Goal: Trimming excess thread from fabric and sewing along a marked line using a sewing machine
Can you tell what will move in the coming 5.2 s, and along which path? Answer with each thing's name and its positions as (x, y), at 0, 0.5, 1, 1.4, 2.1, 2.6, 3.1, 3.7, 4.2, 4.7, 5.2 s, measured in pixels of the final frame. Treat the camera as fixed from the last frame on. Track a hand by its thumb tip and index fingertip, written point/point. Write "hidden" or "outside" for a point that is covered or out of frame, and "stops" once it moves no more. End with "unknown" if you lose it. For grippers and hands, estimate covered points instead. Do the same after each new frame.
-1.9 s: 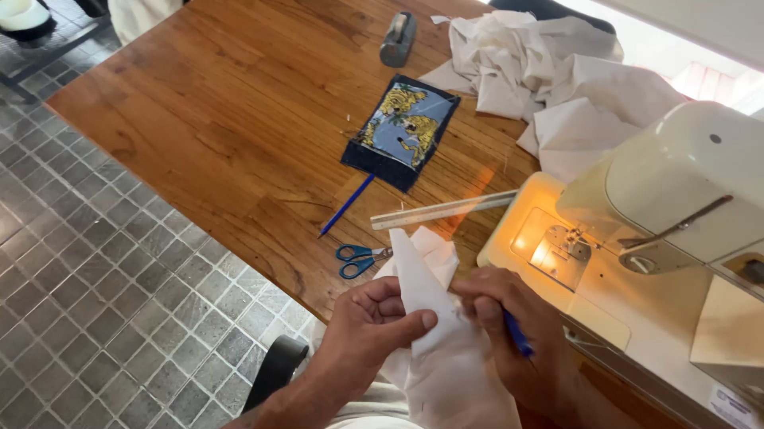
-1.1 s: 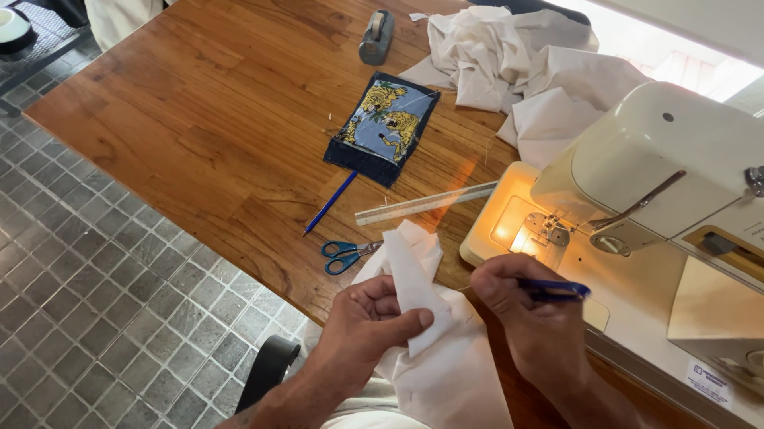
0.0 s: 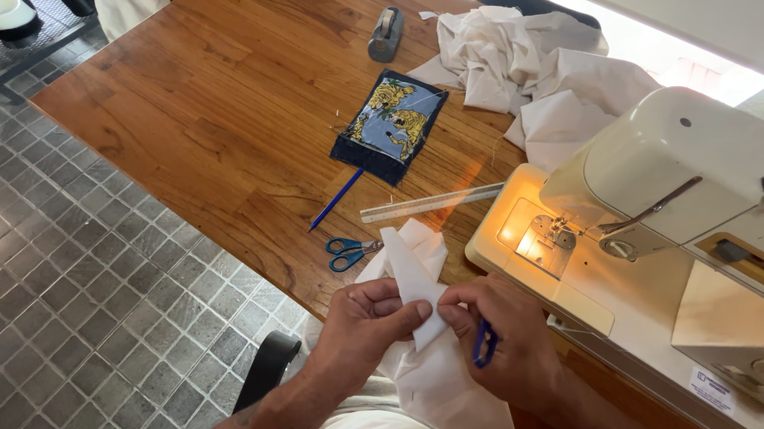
white fabric piece with marked curves: (430, 334) (435, 334) (427, 314) (413, 288) (417, 311) (419, 307) (427, 313) (431, 315) (422, 308) (422, 314) (416, 310)
blue thread snips: (485, 340) (501, 321) (503, 307) (501, 348) (497, 390) (477, 355) (490, 333) (547, 350) (466, 347) (504, 276) (464, 292)
left hand: (427, 307)/(432, 294) (422, 305)/(427, 293) (441, 328)/(431, 312) (430, 359)/(444, 347) (394, 339)/(403, 326) (409, 339)/(409, 339) (413, 343)/(414, 344) (405, 340)/(402, 335) (407, 331)/(420, 321) (407, 328)/(412, 327) (397, 315)/(403, 313)
right hand: (446, 306)/(445, 308) (454, 297)/(453, 290) (466, 287)/(454, 275) (468, 350)/(441, 306) (437, 382)/(433, 373) (434, 326)/(432, 319) (452, 314)/(450, 315) (484, 339)/(487, 339) (437, 319)/(435, 308) (501, 294)/(464, 304) (497, 395)/(444, 269)

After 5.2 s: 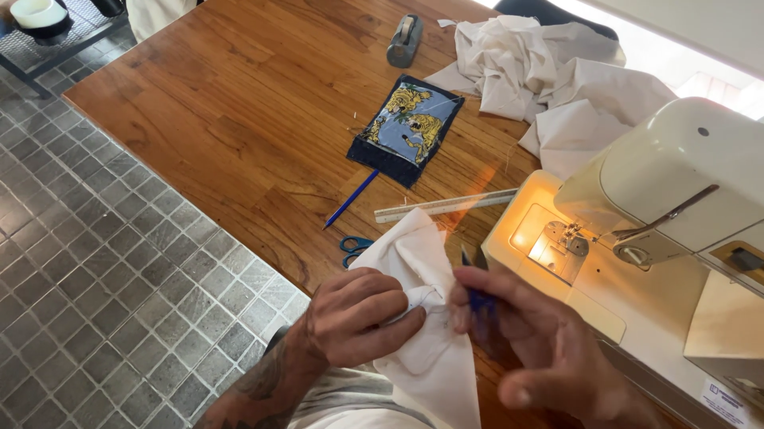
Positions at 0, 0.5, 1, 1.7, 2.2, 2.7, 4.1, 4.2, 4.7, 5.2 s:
white fabric piece with marked curves: (430, 312) (430, 324) (429, 328) (432, 328) (433, 330) (435, 327) (423, 323) (425, 324) (418, 316) (398, 307)
blue thread snips: (479, 296) (469, 320) (456, 317) (462, 317) (458, 317) (494, 312) (451, 347) (453, 348) (501, 279) (482, 299)
left hand: (411, 316)/(417, 314) (409, 322)/(416, 318) (414, 328)/(418, 325) (416, 329)/(421, 324) (416, 331)/(421, 326) (420, 330)/(422, 329) (424, 308)/(432, 309) (428, 311)/(435, 307) (421, 347)/(413, 328) (392, 271)/(404, 270)
right hand: (511, 397)/(458, 273) (452, 332)/(449, 298) (456, 324)/(448, 300) (461, 327)/(453, 302) (458, 327)/(448, 305) (460, 323)/(463, 291) (400, 408)/(453, 325) (436, 329)/(467, 340) (471, 273)/(455, 254) (435, 276)/(432, 271)

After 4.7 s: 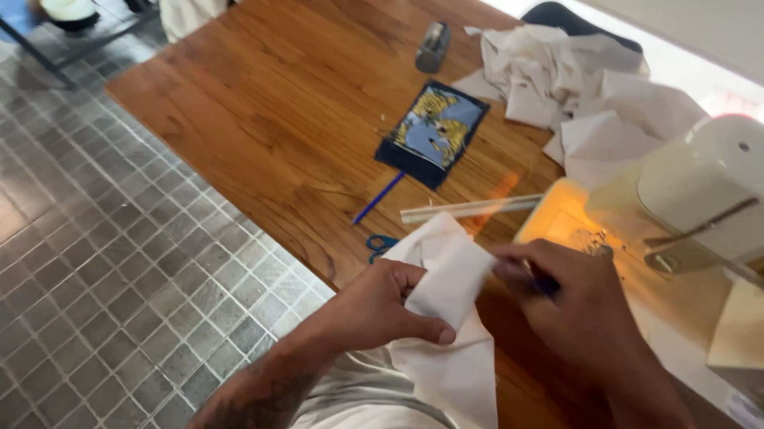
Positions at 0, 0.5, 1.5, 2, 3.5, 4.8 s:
white fabric piece with marked curves: (451, 310) (432, 300) (429, 301) (433, 305) stops
blue thread snips: (535, 278) (516, 296) (489, 306) (500, 298) (478, 280) (504, 290)
left hand: (455, 339)/(446, 321) (426, 266)/(436, 266) (417, 253)/(428, 268) (419, 257)/(432, 264) (418, 253)/(420, 277) (417, 257)/(423, 267)
right hand: (504, 271)/(489, 252) (470, 272)/(468, 267) (455, 279)/(453, 281) (456, 289)/(464, 278) (467, 283)/(474, 270) (481, 287)/(486, 259)

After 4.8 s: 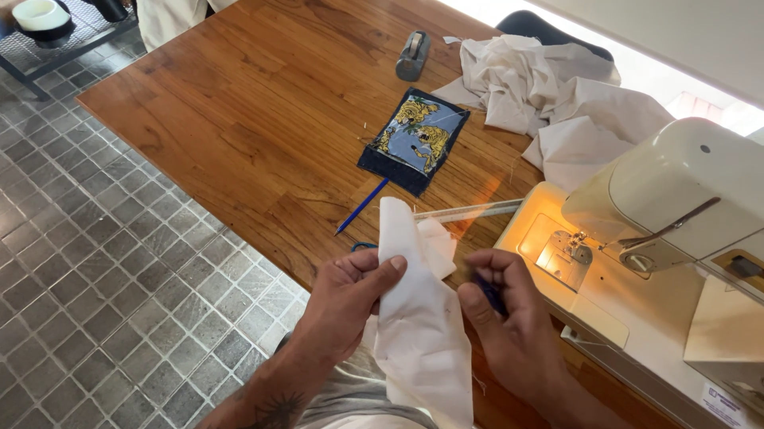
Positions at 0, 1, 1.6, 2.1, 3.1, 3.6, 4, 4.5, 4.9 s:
white fabric piece with marked curves: (420, 310) (457, 319) (464, 354) (465, 349) (467, 295) (515, 322) (594, 364) (559, 364) (567, 381)
blue thread snips: (489, 292) (559, 327) (589, 314) (593, 320) (626, 331) (708, 411) (686, 420) (665, 428) outside
left hand: (402, 262)/(409, 273) (485, 307)/(473, 269) (490, 335)/(492, 300) (503, 275)/(523, 260) (594, 206)/(510, 197) (544, 172)/(452, 198) (539, 258)/(500, 268) (518, 255)/(487, 253) (516, 253)/(539, 229)
right hand: (466, 290)/(470, 262) (517, 311)/(514, 306) (542, 314)/(544, 313) (543, 310)/(545, 309) (576, 305)/(573, 303) (661, 393)/(656, 382) unknown

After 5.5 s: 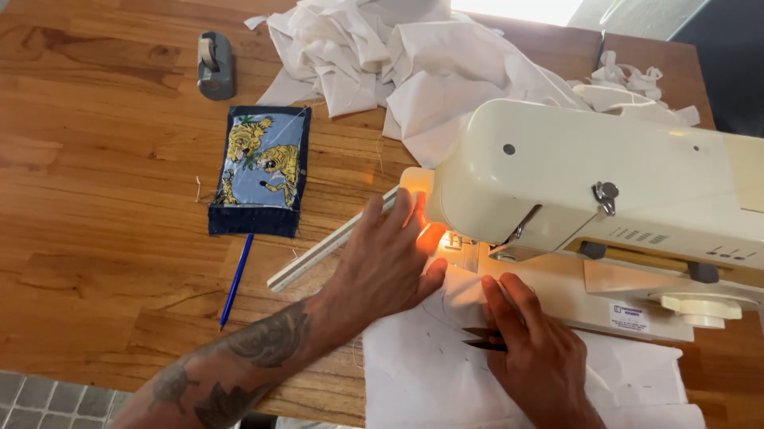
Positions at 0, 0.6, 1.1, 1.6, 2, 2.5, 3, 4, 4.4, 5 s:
white fabric piece with marked curves: (477, 363) (475, 363) (471, 357) (462, 353) (454, 354) (486, 355) (495, 353) stops
blue thread snips: (489, 340) (492, 334) (492, 300) (470, 325) (466, 335) (609, 423) (683, 372) (686, 367) stops
left hand: (443, 262)/(408, 250) (416, 293)/(423, 259) (438, 290)/(440, 249) (454, 287)/(446, 230) (441, 274)/(442, 223) (456, 271)/(447, 214) (465, 270)/(450, 212) stops
right hand: (505, 315)/(490, 282) (517, 344)/(490, 281) (519, 309)/(494, 275) (485, 305)/(494, 268) (478, 310)/(476, 270) (601, 380)/(596, 383) (669, 375)/(695, 361) (533, 278)/(521, 269) (518, 253)/(514, 251) (510, 256)/(511, 258)

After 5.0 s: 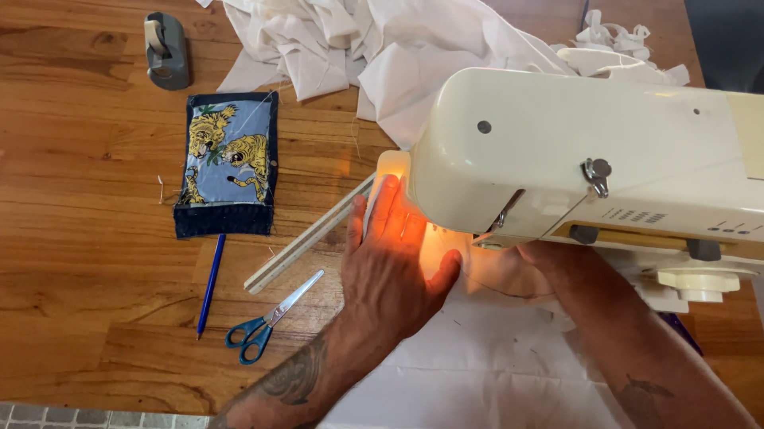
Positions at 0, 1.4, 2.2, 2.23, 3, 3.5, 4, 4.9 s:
white fabric piece with marked curves: (489, 334) (486, 325) (465, 329) (465, 329) (466, 328) (467, 322) (496, 327) (498, 323)
left hand: (450, 257)/(429, 195) (453, 257)/(433, 195) (416, 254)/(424, 211) (416, 254)/(423, 215) (424, 252)/(427, 206) (440, 264)/(427, 201) (456, 258)/(428, 215) (459, 255)/(429, 199)
right hand: (498, 231)/(498, 233) (495, 243)/(512, 260) (478, 263)/(480, 255) (478, 263)/(480, 255) (460, 285)/(466, 242) (485, 273)/(499, 270) (488, 222)/(496, 194) (489, 199)/(484, 207)

